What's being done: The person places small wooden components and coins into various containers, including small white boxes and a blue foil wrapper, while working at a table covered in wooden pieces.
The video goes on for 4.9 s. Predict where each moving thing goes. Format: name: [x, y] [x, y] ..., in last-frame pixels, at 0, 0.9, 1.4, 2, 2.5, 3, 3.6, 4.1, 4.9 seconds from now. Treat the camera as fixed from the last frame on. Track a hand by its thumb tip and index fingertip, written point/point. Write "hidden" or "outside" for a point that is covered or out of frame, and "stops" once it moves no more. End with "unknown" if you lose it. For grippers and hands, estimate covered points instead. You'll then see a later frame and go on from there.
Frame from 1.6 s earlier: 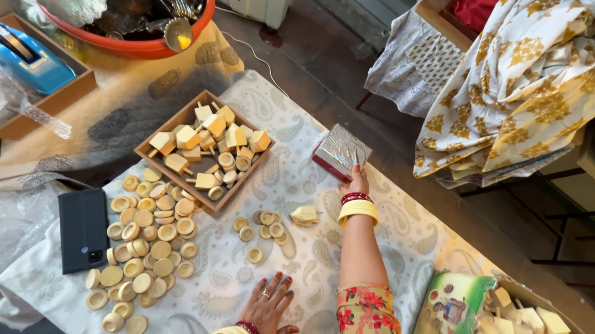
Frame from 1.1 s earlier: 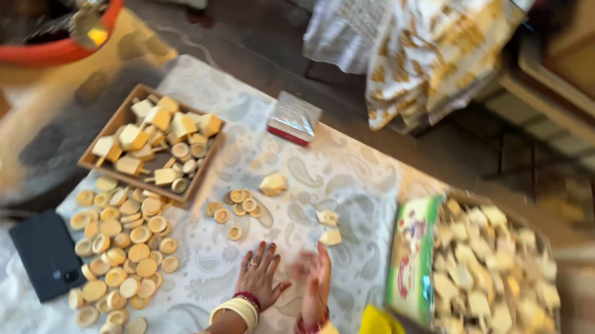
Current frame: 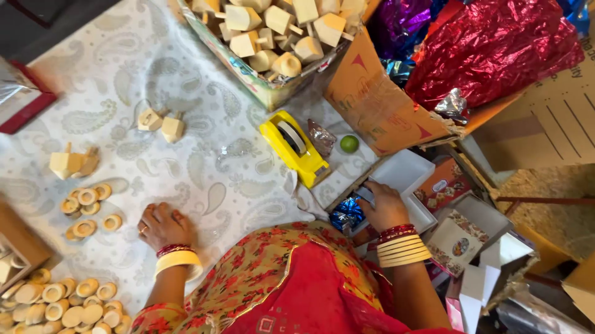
small white box tray: [402, 173] [293, 191] [175, 235] [178, 215] [191, 211] [189, 213] [187, 215] [163, 211] [176, 200]
red patterned box lid: hidden hidden hidden hidden hidden [283, 191] [250, 161] stops
small white wiping cloth: [302, 195] [302, 195] [302, 195] [302, 195] hidden hidden hidden [298, 180] hidden
left hand: [174, 213]/[162, 204] [190, 227]/[180, 213] [179, 238]/[166, 225] [118, 227]/[135, 222] [146, 221]/[153, 223] [173, 216]/[158, 213] [167, 219]/[153, 216] [203, 208]/[182, 202] [144, 217]/[162, 193]
right hand: [359, 202]/[368, 182] [296, 219]/[295, 212] [331, 205]/[330, 186] [365, 227]/[368, 215] [377, 253]/[366, 240] [271, 177]/[255, 170] [269, 187]/[265, 183] [304, 207]/[297, 189] [168, 262]/[143, 232]

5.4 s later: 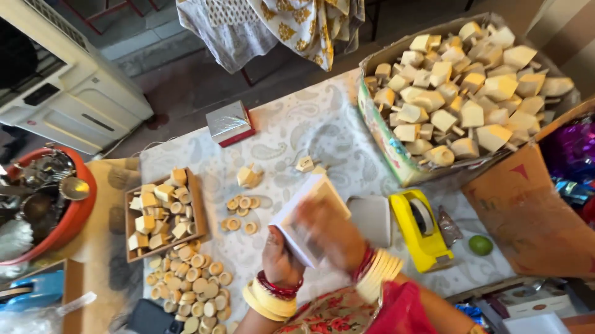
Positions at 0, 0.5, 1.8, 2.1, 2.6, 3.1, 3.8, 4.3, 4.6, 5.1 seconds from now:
small white box tray: [310, 217] [320, 217] [320, 244] [320, 240] [325, 245] [318, 250] [318, 221] [301, 226] [301, 229] [296, 237]
small white wiping cloth: hidden hidden hidden hidden hidden hidden [361, 213] [284, 261] [301, 247] [304, 246]
left hand: [269, 227]/[297, 209] [299, 248]/[315, 219] [350, 282]/[335, 226] [343, 273]/[331, 241] [335, 277]/[331, 252] [336, 272]/[329, 230] [311, 244]/[296, 213] [255, 217]/[298, 194] [257, 222]/[290, 190] [275, 236]/[281, 194]
right hand: [315, 232]/[301, 214] [345, 188]/[327, 176] [304, 242]/[303, 228] [314, 225]/[303, 212] [338, 201]/[312, 205] [314, 245]/[299, 226] [374, 190]/[361, 201] [290, 249]/[282, 230] [314, 251]/[295, 245] [314, 240]/[302, 236]

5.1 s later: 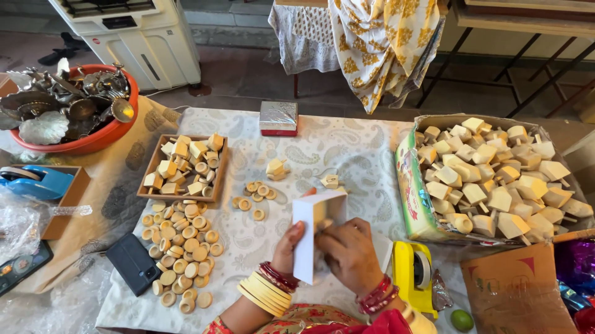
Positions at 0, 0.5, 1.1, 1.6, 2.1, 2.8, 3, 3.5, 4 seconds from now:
small white box tray: [318, 232] [324, 241] [330, 246] [328, 243] [319, 234] [313, 246] [301, 238] [311, 248] [323, 240]
left hand: [303, 223]/[314, 190] [320, 228]/[326, 197] [322, 231]/[333, 227] [309, 229]/[328, 228] [303, 216]/[324, 208] [310, 229]/[328, 212] [300, 227]/[314, 203] [314, 232]/[317, 203] [330, 247]/[326, 206]
right hand: [330, 242]/[322, 234] [340, 225]/[336, 214] [339, 228]/[337, 225] [322, 255]/[318, 251] [315, 254]/[307, 247] [325, 234]/[326, 232] [320, 255]/[310, 248] [324, 239]/[321, 228] [328, 262]/[325, 239]

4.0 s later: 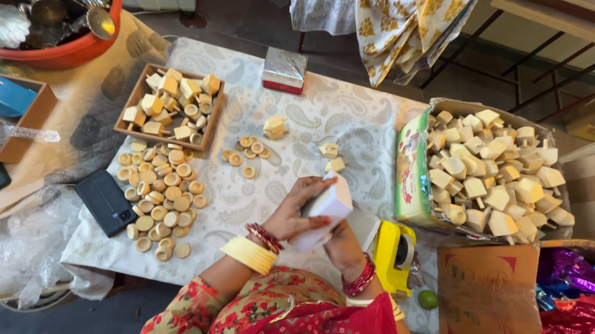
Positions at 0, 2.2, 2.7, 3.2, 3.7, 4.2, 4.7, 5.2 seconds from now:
small white box tray: [324, 212] [292, 170] stops
red patterned box lid: [364, 227] [348, 236] [326, 196] [312, 240] [308, 240] [290, 231] [296, 226] [289, 206]
small white wiping cloth: hidden [353, 247] [339, 240] [331, 227] [322, 212] [297, 195] [301, 217] [305, 237]
left hand: [325, 218]/[328, 176] [318, 291]/[324, 284] [297, 210]/[296, 183] [305, 229]/[332, 197] [301, 211]/[326, 208] [284, 204]/[309, 202] [290, 198]/[309, 195] [281, 181]/[299, 189]
right hand: [316, 231]/[317, 207] [358, 249]/[355, 238] [329, 236]/[330, 225] [329, 224]/[327, 215] [324, 231]/[317, 221] [296, 227]/[287, 216] [290, 222]/[285, 217] [268, 245]/[274, 227]

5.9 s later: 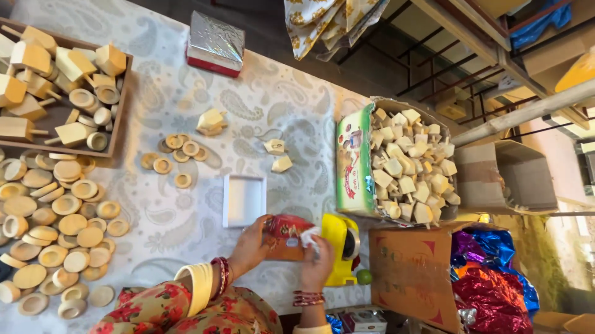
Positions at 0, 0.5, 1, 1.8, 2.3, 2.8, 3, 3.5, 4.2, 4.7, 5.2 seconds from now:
small white wiping cloth: [310, 238] [286, 236] [289, 242] [293, 250] [293, 252] [282, 257] [300, 236] [300, 268] [272, 243] [298, 262] [289, 237]
left hand: [270, 242]/[270, 217] [272, 265]/[276, 224] [273, 262]/[273, 223] [275, 264]/[274, 222] [271, 271]/[272, 223] [270, 271]/[273, 225] [272, 270]/[274, 226] [274, 270]/[275, 223] [270, 270]/[270, 221] [273, 270]/[274, 231] [272, 281]/[286, 235]
right hand: [314, 244]/[319, 237] [273, 259]/[276, 240] [279, 244]/[278, 234] [296, 253]/[294, 245] [288, 259]/[287, 251] [280, 262]/[280, 257] [297, 242]/[298, 235] [296, 271]/[294, 266] [282, 231]/[277, 219] [306, 258]/[310, 249] [295, 241]/[297, 232]

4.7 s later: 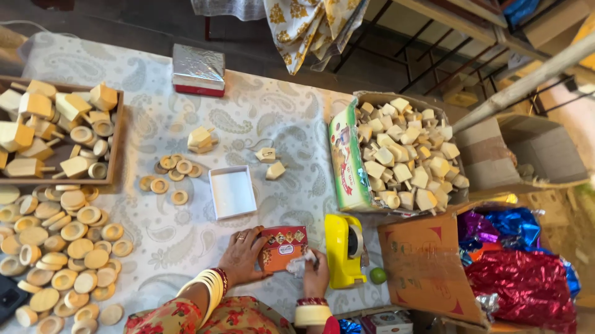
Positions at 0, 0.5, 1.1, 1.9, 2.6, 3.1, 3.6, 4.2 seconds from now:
small white box tray: [232, 192] [232, 192] [232, 192] [232, 192] [232, 192] [232, 192] [229, 195] [228, 205]
red patterned box lid: [283, 248] [276, 242] [278, 260] [266, 244] [314, 215] [299, 221] [306, 226] [306, 226]
small white wiping cloth: [300, 263] [284, 239] [294, 264] [266, 263] [260, 281] [273, 278] [287, 273] [250, 260]
left hand: [271, 274]/[267, 235] [270, 285]/[278, 237] [258, 277]/[294, 236] [258, 269]/[265, 229] [313, 226]/[307, 202] [291, 218]/[283, 211] [245, 236]/[242, 213] [220, 238]/[212, 210]
right hand: [308, 258]/[312, 248] [292, 242]/[292, 234] [291, 270]/[297, 257] [267, 270]/[271, 263] [271, 288]/[273, 274] [275, 280]/[278, 275] [280, 275]/[283, 267] [273, 215]/[274, 191]

